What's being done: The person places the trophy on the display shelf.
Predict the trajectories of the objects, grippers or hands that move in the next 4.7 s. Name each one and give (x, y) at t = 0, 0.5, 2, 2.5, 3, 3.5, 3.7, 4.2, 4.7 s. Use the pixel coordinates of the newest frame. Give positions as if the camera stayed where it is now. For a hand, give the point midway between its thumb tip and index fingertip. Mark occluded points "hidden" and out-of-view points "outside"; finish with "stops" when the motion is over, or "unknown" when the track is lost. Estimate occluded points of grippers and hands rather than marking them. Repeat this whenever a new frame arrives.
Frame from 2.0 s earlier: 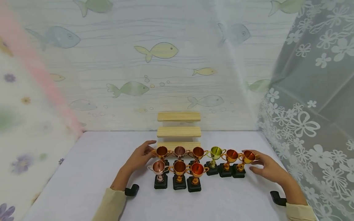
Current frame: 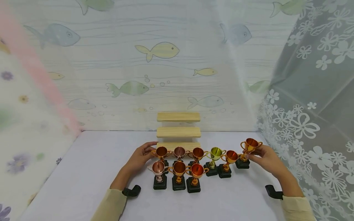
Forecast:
gold trophy with black base: (247, 152) (243, 131) (189, 102) (176, 104) (170, 104) (165, 103) stops
right hand: (243, 153) (240, 133) (186, 104) (174, 106) (167, 106) (163, 106) (162, 106) (163, 106) (178, 110)

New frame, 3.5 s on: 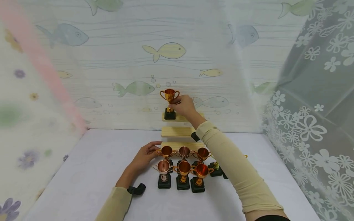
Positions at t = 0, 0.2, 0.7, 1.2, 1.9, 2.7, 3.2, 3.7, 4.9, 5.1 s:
orange-gold trophy with black base: (235, 168) (235, 168) (235, 168) (235, 168) (235, 168) (235, 168) (235, 168) (239, 165) (245, 141) (241, 132)
right hand: (168, 105) (167, 106) (169, 106) (184, 110) (215, 126) (237, 151) (230, 164) (229, 164) (238, 141) (235, 134)

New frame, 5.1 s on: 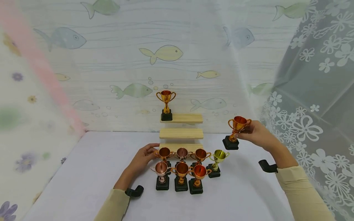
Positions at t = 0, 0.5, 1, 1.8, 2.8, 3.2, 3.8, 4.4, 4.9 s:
orange-gold trophy with black base: (236, 131) (221, 116) (205, 108) (188, 106) (183, 105) stops
right hand: (233, 135) (218, 119) (203, 111) (186, 107) (181, 106) (181, 106) (186, 108) (204, 120) (215, 132)

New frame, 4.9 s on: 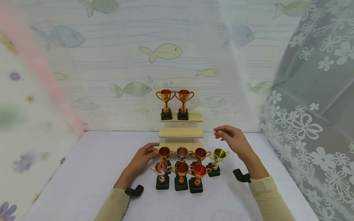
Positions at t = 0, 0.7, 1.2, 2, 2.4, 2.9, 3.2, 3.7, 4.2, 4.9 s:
yellow-green trophy with black base: (216, 161) (216, 161) (216, 161) (217, 162) (218, 160) (220, 153) (221, 146) (216, 127) (209, 110) (202, 105)
right hand: (215, 131) (220, 153) (216, 163) (215, 162) (216, 160) (218, 155) (218, 147) (214, 128) (207, 112) (200, 107)

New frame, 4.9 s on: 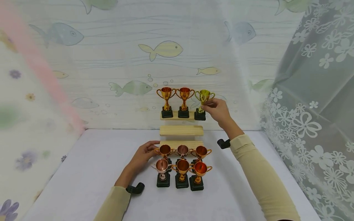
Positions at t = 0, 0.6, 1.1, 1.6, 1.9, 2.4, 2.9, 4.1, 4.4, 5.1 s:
right hand: (201, 106) (198, 104) (197, 104) (203, 107) (207, 114) (210, 133) (205, 148) (197, 158) (198, 158) (198, 154)

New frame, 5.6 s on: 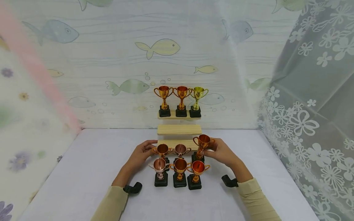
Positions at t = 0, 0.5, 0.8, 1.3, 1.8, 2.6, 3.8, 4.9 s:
copper trophy with black base: (201, 149) (200, 144) (199, 137) (193, 126) (181, 119) (167, 118) stops
right hand: (199, 149) (198, 145) (197, 138) (191, 127) (179, 120) (165, 120) (166, 119) (187, 132)

